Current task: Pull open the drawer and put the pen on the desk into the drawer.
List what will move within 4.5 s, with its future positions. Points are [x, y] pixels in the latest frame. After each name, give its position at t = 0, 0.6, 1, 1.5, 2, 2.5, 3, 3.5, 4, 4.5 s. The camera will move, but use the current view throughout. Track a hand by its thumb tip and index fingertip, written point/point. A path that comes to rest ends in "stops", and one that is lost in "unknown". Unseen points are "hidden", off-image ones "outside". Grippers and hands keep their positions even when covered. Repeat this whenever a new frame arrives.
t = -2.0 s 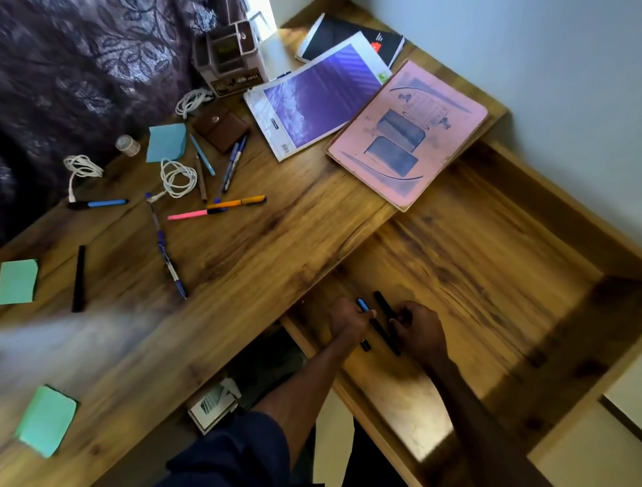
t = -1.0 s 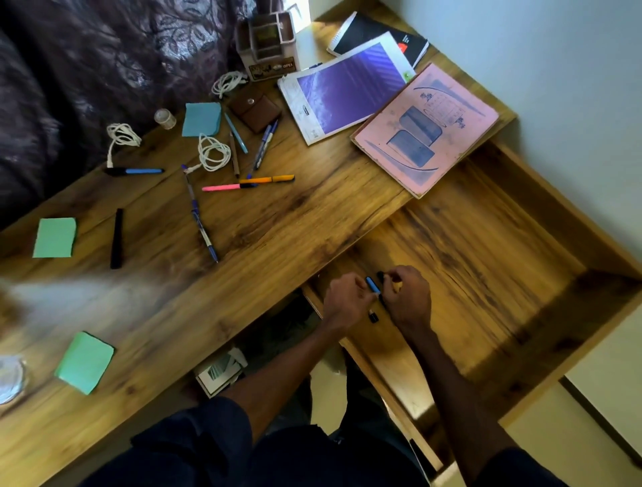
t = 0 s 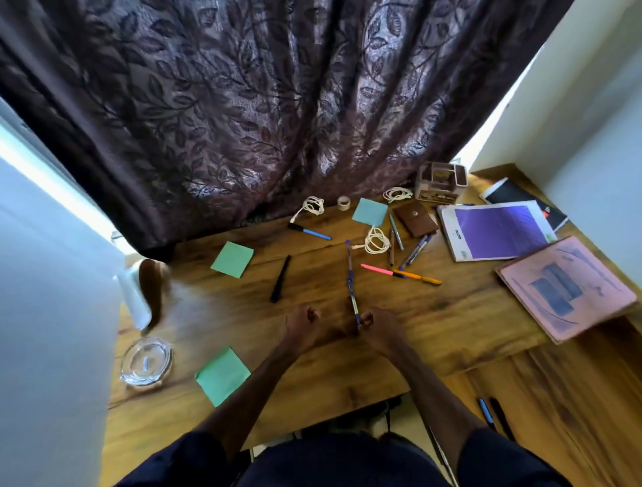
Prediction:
orange pen: [417, 277] [405, 274] [387, 270] [357, 271] [338, 287] [344, 295] [375, 332] [459, 395] [551, 453] [524, 430]
black pen: [281, 278] [281, 278] [281, 278] [281, 278] [282, 273] [281, 289] [336, 313] [419, 359] [517, 451] [510, 449]
left hand: [317, 313]/[318, 315] [354, 277]/[357, 276] [333, 282]/[336, 283] [310, 291]/[314, 289] [279, 285]/[262, 276] [278, 299]/[271, 295] [337, 290]/[333, 292] [431, 360]/[433, 368] [533, 429]/[519, 426] [518, 429]/[502, 418]
right hand: [362, 325]/[363, 321] [411, 276]/[413, 266] [398, 273]/[394, 271] [356, 265]/[356, 271] [334, 290]/[338, 284] [342, 299]/[341, 294] [372, 335]/[372, 329] [458, 406]/[459, 400] [553, 466]/[553, 455] [542, 453]/[531, 447]

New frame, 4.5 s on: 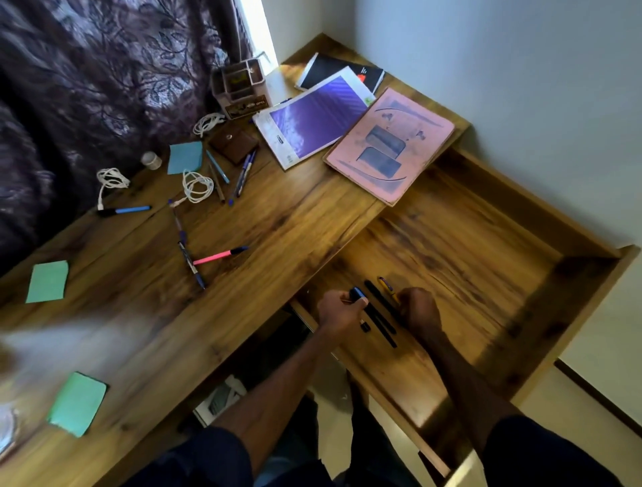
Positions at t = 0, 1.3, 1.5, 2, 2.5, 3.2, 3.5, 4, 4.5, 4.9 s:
black pen: [375, 319] [409, 281] [402, 284] [401, 282] [402, 282] [398, 282] [399, 281] [408, 290] stops
left hand: [365, 302]/[357, 298] [371, 301]/[371, 297] [368, 304]/[365, 297] [364, 308]/[362, 303] [362, 312]/[361, 307] [360, 318]/[358, 312] [355, 314]/[354, 309] [306, 284]/[312, 282] [163, 276]/[174, 271] [137, 261]/[147, 258]
right hand: [406, 307]/[398, 306] [412, 291]/[414, 283] [408, 293]/[409, 289] [412, 287]/[406, 286] [412, 292]/[409, 289] [410, 291]/[406, 288] [409, 287]/[407, 286] [332, 273]/[332, 270] [203, 256]/[201, 256] [209, 214]/[213, 216]

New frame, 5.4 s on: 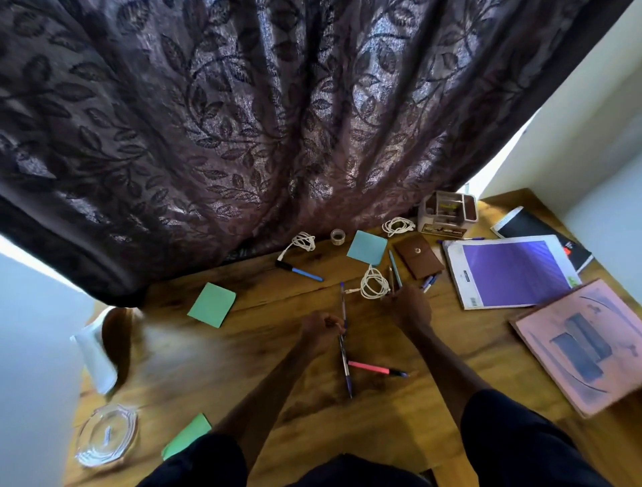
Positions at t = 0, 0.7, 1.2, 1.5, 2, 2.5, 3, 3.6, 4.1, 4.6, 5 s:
brown pen with metal tip: [391, 281] [346, 301] [275, 308] [276, 317] [348, 330] [437, 419] outside outside outside outside outside
blue pen with black cap: [300, 271] [300, 271] [298, 270] [308, 280] [402, 342] [501, 445] outside outside stops
left hand: [338, 329]/[341, 328] [342, 290]/[343, 296] [279, 299]/[288, 308] [279, 310]/[284, 319] [342, 330]/[353, 340] [449, 421]/[453, 432] outside outside outside outside outside
right hand: [386, 298]/[395, 304] [348, 307]/[347, 305] [302, 275]/[310, 266] [319, 285]/[323, 285] [425, 316]/[415, 319] [516, 435]/[498, 427] outside outside outside outside outside

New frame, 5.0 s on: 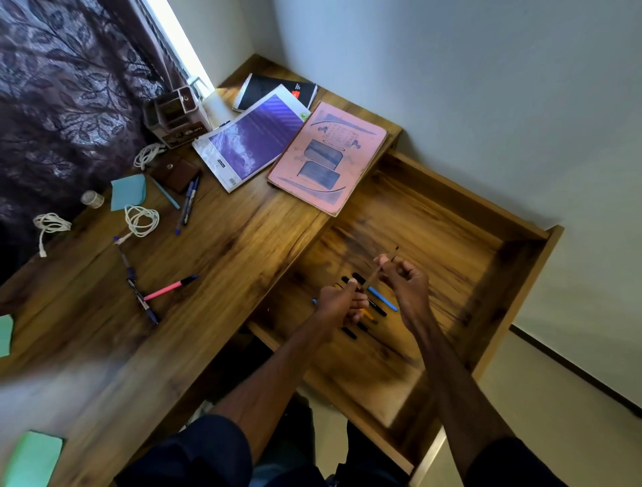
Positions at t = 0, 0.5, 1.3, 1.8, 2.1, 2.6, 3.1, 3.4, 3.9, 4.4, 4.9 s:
clear pen with blue cap: [185, 208] [185, 208] [185, 208] [185, 208] [185, 208] [185, 208] [184, 206] [188, 231] [177, 258] [302, 307] [375, 341]
white and black pen with blue cap: [191, 201] [191, 201] [191, 201] [191, 201] [191, 201] [191, 201] [191, 196] [194, 222] [180, 251] [279, 295] [338, 345]
left hand: [353, 282]/[363, 298] [334, 295]/[343, 301] [318, 297]/[326, 303] [222, 262]/[232, 269] [126, 280]/[138, 279] [90, 291]/[98, 287] [130, 237]/[139, 239] [154, 236]/[164, 238] [173, 258]/[179, 262] [271, 303]/[272, 303] [339, 347]/[335, 354]
right hand: [384, 261]/[379, 259] [372, 275]/[374, 273] [367, 267]/[368, 269] [237, 255]/[241, 259] [151, 266]/[161, 271] [144, 257]/[154, 260] [164, 207]/[181, 210] [172, 236]/[186, 235] [167, 266]/[179, 275] [295, 313]/[294, 318] [373, 348]/[374, 345]

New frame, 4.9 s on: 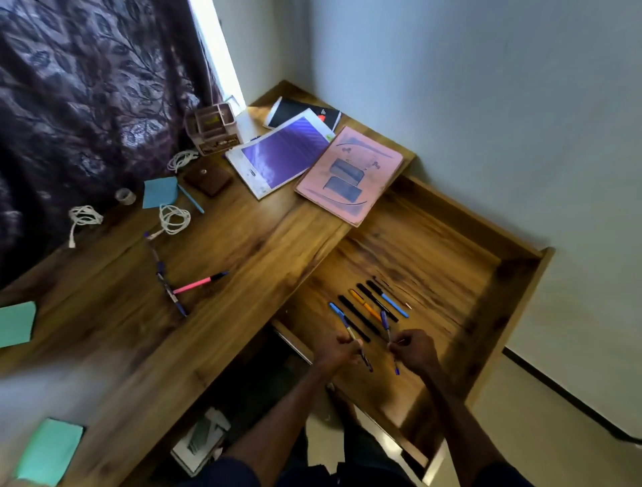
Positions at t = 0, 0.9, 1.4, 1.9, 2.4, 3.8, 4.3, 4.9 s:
clear pen with blue cap: [390, 341] [388, 364] [390, 359] [387, 363] [389, 363] stops
white and black pen with blue cap: [357, 343] [376, 363] [376, 365] [377, 366] [376, 364] [400, 354] stops
left hand: [361, 343]/[358, 349] [382, 360]/[378, 365] [382, 364]/[378, 371] [382, 364]/[379, 372] [381, 365]/[379, 372] [371, 362]/[371, 365] [354, 349]/[352, 351] [229, 310]/[237, 311]
right hand: [390, 347]/[390, 345] [396, 362]/[397, 361] [398, 362]/[399, 359] [390, 368]/[393, 363] [393, 365]/[394, 361] [410, 362]/[410, 354] [387, 347]/[390, 339] [241, 313]/[245, 312]

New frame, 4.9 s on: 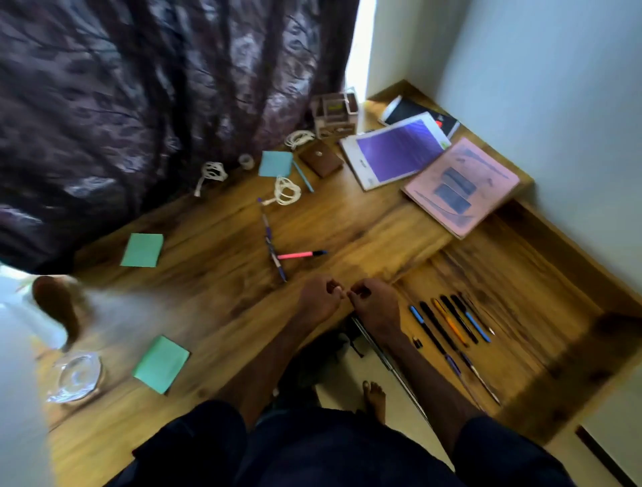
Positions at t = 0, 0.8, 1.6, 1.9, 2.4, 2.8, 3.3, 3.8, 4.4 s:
pink pen with dark cap: [302, 254] [306, 255] [437, 289] [499, 349] [495, 372] [497, 372] stops
white pen with blue ends: [276, 260] [278, 265] [405, 281] [453, 323] [458, 343] [459, 348] [477, 341] [496, 366] [495, 364]
left hand: [338, 288]/[342, 292] [267, 260]/[275, 241] [410, 282]/[405, 278] [467, 327]/[457, 324] [474, 347]/[472, 345] [477, 350]/[470, 346] [496, 347]/[483, 344] [481, 352]/[478, 349] [464, 352]/[463, 349]
right hand: [350, 295]/[353, 294] [302, 254]/[300, 247] [441, 300]/[436, 292] [511, 361]/[503, 353] [503, 379]/[502, 377] [505, 382]/[505, 379] [499, 349]/[495, 342] [517, 376]/[513, 372] [515, 371]/[516, 364]

